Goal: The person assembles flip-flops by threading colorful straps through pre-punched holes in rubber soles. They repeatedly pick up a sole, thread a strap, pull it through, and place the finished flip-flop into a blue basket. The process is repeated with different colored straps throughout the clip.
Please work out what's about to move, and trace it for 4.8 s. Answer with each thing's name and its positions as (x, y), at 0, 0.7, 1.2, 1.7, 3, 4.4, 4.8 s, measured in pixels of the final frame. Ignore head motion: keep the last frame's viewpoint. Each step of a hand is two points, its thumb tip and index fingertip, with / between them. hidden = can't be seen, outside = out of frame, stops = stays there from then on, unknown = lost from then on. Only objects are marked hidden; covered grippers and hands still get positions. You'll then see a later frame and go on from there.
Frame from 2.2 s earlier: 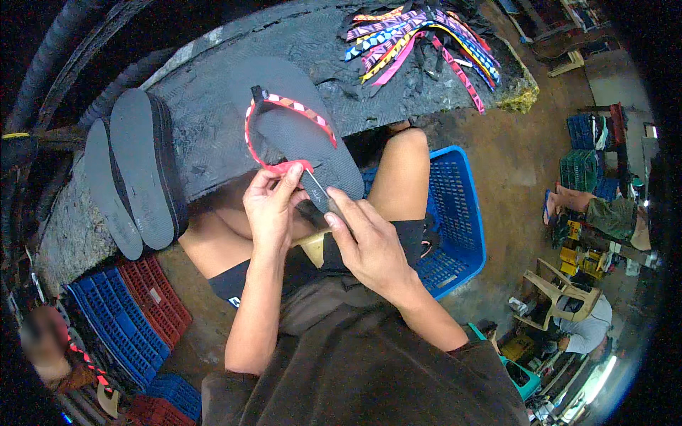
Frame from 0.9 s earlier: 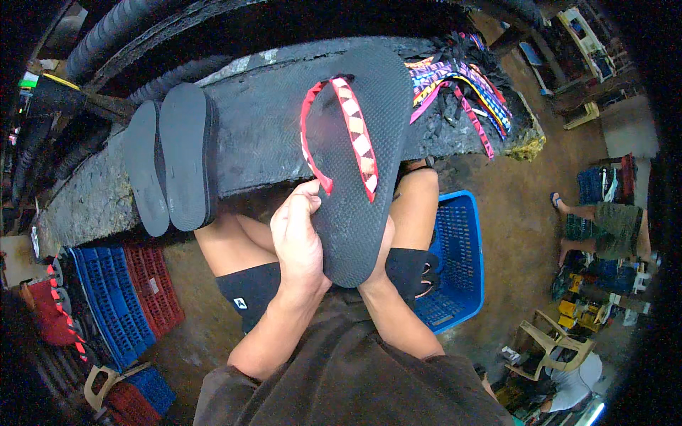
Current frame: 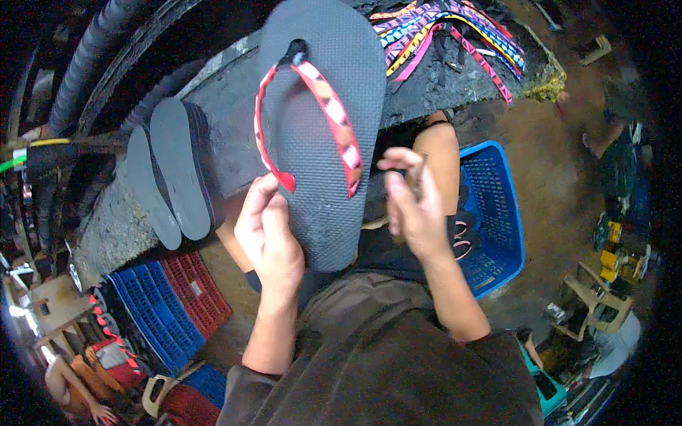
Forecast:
black flip-flop with red patterned strap: (322, 133) (496, 242) (434, 210) (436, 207) hidden hidden hidden
metal awl with dark handle: (411, 181) (411, 219) (410, 227) (412, 232) hidden (339, 248) (327, 187)
black rubber sole: (179, 167) hidden hidden hidden (180, 156) (312, 237) (308, 259)
purple patterned strap: hidden hidden hidden hidden outside (314, 246) (319, 247)
left hand: (282, 196)/(294, 176) (486, 244)/(480, 197) (444, 179)/(444, 160) (429, 194)/(430, 181) (204, 147)/(152, 143) (311, 198)/(292, 162) (310, 214)/(272, 170)
right hand: (363, 193)/(370, 153) (470, 242)/(469, 238) (427, 209)/(421, 213) (425, 208)/(420, 220) outside (328, 243)/(320, 219) (293, 204)/(296, 178)

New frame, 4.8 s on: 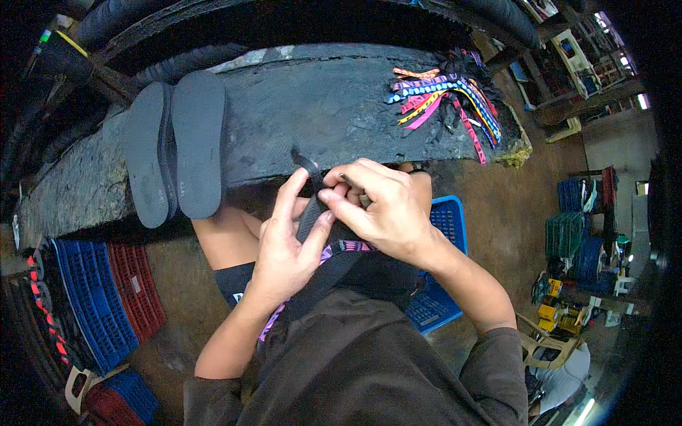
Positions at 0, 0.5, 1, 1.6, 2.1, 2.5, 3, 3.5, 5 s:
metal awl with dark handle: (359, 193) (372, 175) (399, 220) (416, 206) (334, 206) (344, 222) (360, 249) (359, 249) (378, 208)
black rubber sole: (328, 253) (337, 250) (343, 253) (354, 221) (325, 216) (328, 233) (319, 275) (324, 280) (302, 243)
purple patterned strap: (335, 246) (341, 256) (344, 271) (344, 254) (325, 242) (318, 245) hidden hidden (315, 278)
left hand: (328, 216)/(302, 168) (339, 227)/(313, 169) (332, 236)/(343, 200) (327, 203)/(339, 191) (315, 187)/(312, 179) (318, 193)/(308, 183) (301, 283)/(305, 264) (309, 283)/(314, 270) (299, 255)/(292, 228)
right hand: (324, 201)/(331, 180) (334, 188)/(332, 174) (347, 224)/(354, 209) (365, 197)/(372, 187) (339, 221)/(337, 193) (325, 212)/(322, 196) (382, 262)/(374, 242) (382, 262)/(385, 249) (357, 214)/(365, 202)

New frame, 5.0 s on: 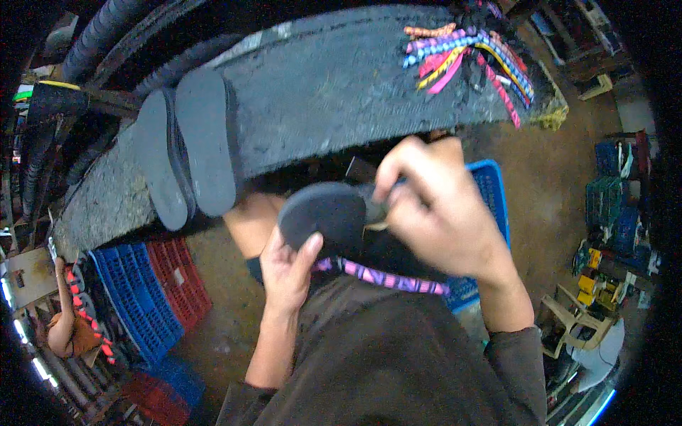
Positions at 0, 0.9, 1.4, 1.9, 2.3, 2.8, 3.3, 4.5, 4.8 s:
metal awl with dark handle: (396, 190) (380, 245) (388, 189) (388, 199) (391, 177) (394, 150) (362, 181) (407, 172) (423, 169)
black rubber sole: (323, 229) (329, 235) (352, 229) (345, 217) (319, 180) (312, 149) (309, 141) (413, 132) (362, 126)
purple patterned strap: (339, 264) (397, 245) (394, 219) (362, 230) (301, 165) (297, 112) (301, 110) (419, 73) (329, 90)
left hand: (320, 242)/(312, 214) (315, 241)/(312, 238) (337, 205)/(334, 217) (352, 259)/(322, 208) (336, 214)/(339, 197) (339, 179)/(325, 157) (333, 166)/(317, 149) (415, 168)/(402, 167) (342, 166)/(335, 171)
right hand: (373, 198)/(381, 182) (379, 257)/(376, 236) (367, 208)/(364, 204) (373, 235)/(360, 217) (349, 242)/(354, 231) (354, 163)/(362, 149) (365, 198)/(364, 162) (409, 184)/(393, 165) (382, 167)/(390, 157)

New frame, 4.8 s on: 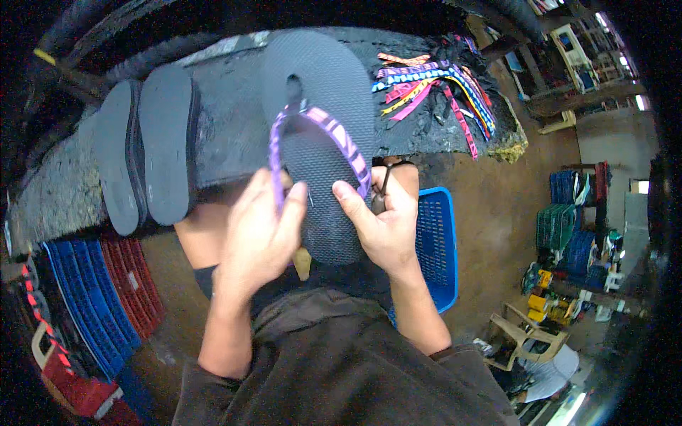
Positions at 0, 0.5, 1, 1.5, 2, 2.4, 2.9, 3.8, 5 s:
metal awl with dark handle: (380, 196) (396, 186) (381, 179) (376, 176) (307, 197) hidden hidden hidden hidden
black rubber sole: (325, 149) (332, 148) (326, 147) (299, 152) (294, 151) (284, 143) (343, 158) (453, 191) hidden
purple patterned strap: (297, 109) (304, 103) (296, 109) (270, 119) (273, 122) (265, 116) (302, 71) (432, 236) hidden
left hand: (301, 187)/(292, 191) (310, 193)/(287, 168) (308, 195)/(283, 182) (292, 175)/(300, 178) (291, 179)/(293, 183) (279, 180)/(283, 182) (279, 210)/(302, 186) (435, 239)/(420, 223) (385, 261)/(384, 249)
right hand: (340, 191)/(349, 181) (349, 184)/(355, 183) (342, 180)/(348, 175) (348, 173)/(356, 147) (315, 225)/(317, 199) (317, 235)/(318, 225) (315, 224)/(305, 206) (436, 246)/(421, 240) (442, 179)/(449, 173)

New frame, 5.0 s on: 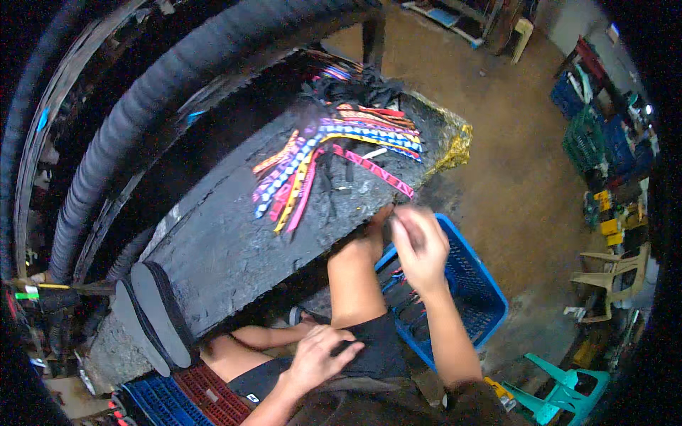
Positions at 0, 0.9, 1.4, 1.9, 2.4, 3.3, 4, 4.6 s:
metal awl with dark handle: hidden hidden (194, 214) (236, 265) (260, 368) (259, 348) (251, 342) (285, 367)
black rubber sole: (136, 325) (135, 316) (309, 402) (293, 355) (296, 380) (266, 385) (273, 373) (250, 361)
purple patterned strap: hidden (297, 55) (195, 239) (226, 283) (246, 330) (264, 393) (269, 394) (269, 397)
left hand: (356, 348)/(349, 339) (147, 314)/(114, 316) (298, 416)/(300, 365) (291, 354)/(268, 309) (258, 337)/(272, 311) (269, 373)/(226, 336) (267, 372)/(238, 329) (244, 386)/(234, 351)
right hand: (396, 232)/(400, 222) (313, 65)/(310, 51) (188, 241)/(205, 222) (228, 289)/(225, 269) (252, 348)/(229, 339) (237, 356)/(232, 347) (234, 361)/(237, 350) (259, 364)/(252, 356)

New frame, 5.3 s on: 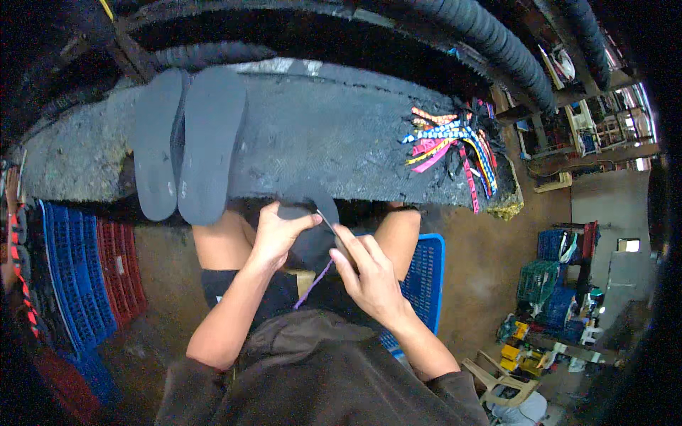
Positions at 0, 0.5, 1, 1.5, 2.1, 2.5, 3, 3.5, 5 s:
metal awl with dark handle: (336, 234) (348, 256) (364, 283) (415, 152) (329, 287) (380, 279) (387, 260) (388, 259) (370, 228)
black rubber sole: (311, 226) (305, 224) (319, 283) (304, 306) (312, 282) (332, 280) (339, 277) (327, 251) (314, 196)
purple patterned strap: (326, 268) (321, 275) (361, 261) (309, 334) (326, 313) (390, 301) (381, 282) (351, 254) (328, 156)
left hand: (317, 218)/(312, 207) (317, 214)/(306, 202) (327, 301)/(332, 279) (305, 306)/(312, 289) (302, 290)/(337, 247) (339, 262)/(346, 256) (340, 247)/(342, 252) (320, 287)/(322, 265) (325, 226)/(314, 203)
right hand: (335, 253)/(339, 225) (321, 229)/(323, 224) (384, 297)/(387, 281) (406, 182)/(412, 185) (319, 298)/(332, 293) (374, 290)/(381, 282) (367, 266)/(362, 260) (355, 283)/(355, 274) (335, 223)/(342, 213)

